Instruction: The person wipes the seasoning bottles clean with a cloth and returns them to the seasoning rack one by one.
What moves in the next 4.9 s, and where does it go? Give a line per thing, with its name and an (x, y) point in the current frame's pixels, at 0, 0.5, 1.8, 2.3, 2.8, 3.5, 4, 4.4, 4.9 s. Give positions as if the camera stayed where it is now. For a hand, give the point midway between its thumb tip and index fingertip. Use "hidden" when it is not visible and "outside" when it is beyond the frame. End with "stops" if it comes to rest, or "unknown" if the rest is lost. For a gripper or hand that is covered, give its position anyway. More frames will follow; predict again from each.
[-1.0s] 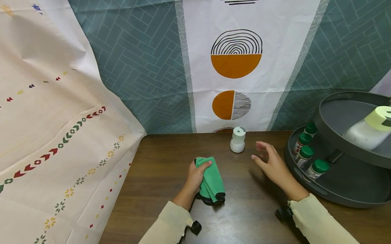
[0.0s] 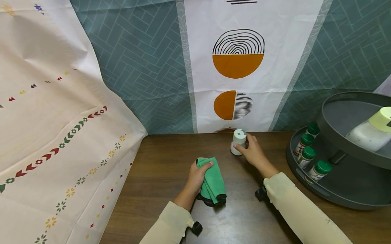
green cloth with black trim: (213, 182) (212, 181) (209, 185) (212, 190) (211, 185) (212, 188) (213, 186) (211, 184) (214, 190)
glass salt bottle with pale mint cap: (238, 142) (238, 149) (236, 163) (235, 167) (233, 171) (236, 166) (234, 172) (236, 168) (237, 167)
left hand: (210, 162) (209, 161) (218, 164) (224, 171) (219, 163) (223, 169) (221, 164) (217, 161) (225, 170)
right hand: (237, 139) (236, 144) (229, 161) (228, 164) (226, 169) (228, 165) (226, 170) (228, 166) (229, 166)

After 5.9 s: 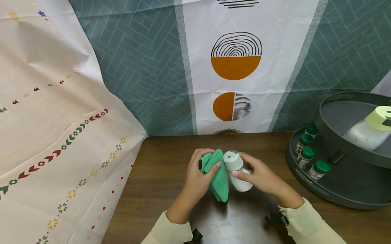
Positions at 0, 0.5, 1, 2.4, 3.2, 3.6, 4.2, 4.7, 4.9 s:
green cloth with black trim: (218, 177) (227, 181) (228, 193) (224, 196) (218, 188) (224, 196) (214, 183) (218, 187) (222, 194)
glass salt bottle with pale mint cap: (238, 172) (242, 168) (242, 165) (242, 166) (238, 173) (246, 166) (232, 176) (238, 173) (245, 168)
left hand: (217, 157) (232, 173) (232, 170) (232, 175) (222, 164) (232, 174) (217, 159) (222, 164) (230, 172)
right hand: (230, 163) (236, 155) (237, 151) (237, 151) (232, 157) (240, 152) (229, 156) (234, 155) (240, 152)

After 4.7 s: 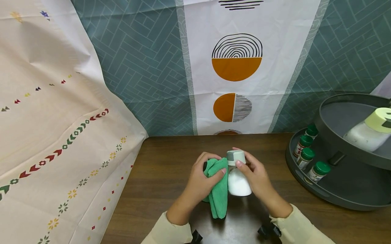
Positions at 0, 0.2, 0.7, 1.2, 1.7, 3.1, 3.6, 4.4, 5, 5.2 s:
green cloth with black trim: (218, 188) (223, 194) (221, 194) (215, 185) (221, 196) (223, 194) (222, 193) (221, 190) (223, 195) (219, 190)
glass salt bottle with pale mint cap: (238, 174) (245, 169) (242, 170) (233, 177) (243, 167) (244, 166) (241, 168) (241, 169) (241, 167) (236, 170)
left hand: (222, 165) (230, 173) (229, 173) (218, 161) (230, 174) (229, 171) (228, 170) (225, 167) (230, 172) (223, 166)

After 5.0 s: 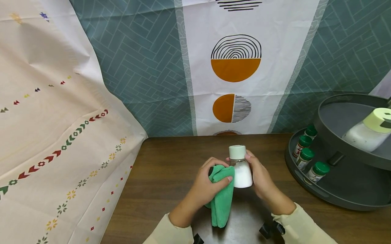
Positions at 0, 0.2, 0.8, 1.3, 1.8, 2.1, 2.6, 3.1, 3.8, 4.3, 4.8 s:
green cloth with black trim: (222, 195) (218, 191) (217, 189) (227, 201) (219, 186) (223, 189) (233, 201) (236, 206) (232, 199) (237, 207) (231, 195)
glass salt bottle with pale mint cap: (240, 167) (235, 170) (236, 170) (241, 165) (236, 174) (244, 166) (257, 161) (252, 162) stops
left hand: (229, 173) (223, 167) (220, 165) (234, 177) (218, 160) (223, 163) (236, 175) (241, 182) (235, 174) (243, 183) (233, 171)
right hand: (238, 152) (233, 156) (233, 159) (238, 153) (232, 158) (245, 150) (258, 147) (255, 150) stops

